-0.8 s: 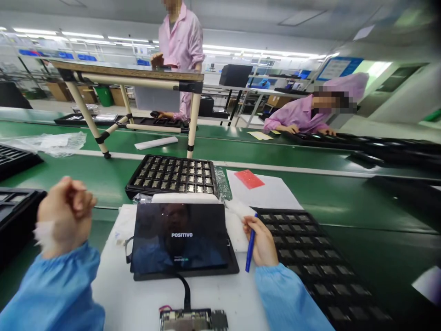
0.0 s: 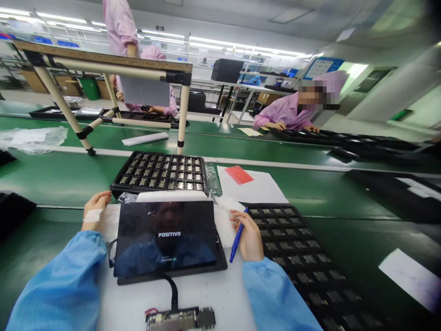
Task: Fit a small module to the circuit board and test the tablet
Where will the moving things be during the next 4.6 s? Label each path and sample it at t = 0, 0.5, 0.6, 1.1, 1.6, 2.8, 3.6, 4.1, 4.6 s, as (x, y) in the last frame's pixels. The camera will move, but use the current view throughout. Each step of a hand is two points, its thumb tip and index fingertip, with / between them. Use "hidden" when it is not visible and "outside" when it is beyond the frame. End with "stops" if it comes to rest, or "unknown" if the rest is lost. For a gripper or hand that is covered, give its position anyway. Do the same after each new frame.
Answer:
blue pen: (238, 236) (241, 239) (240, 239) (239, 239) (240, 241) (238, 241) (248, 237) (241, 239) (237, 233)
right hand: (237, 216)/(236, 216) (243, 212)/(236, 214) (243, 212)/(237, 216) (241, 214)/(237, 218) (238, 214)/(235, 218) (236, 213)/(232, 217) (260, 211)/(239, 210) stops

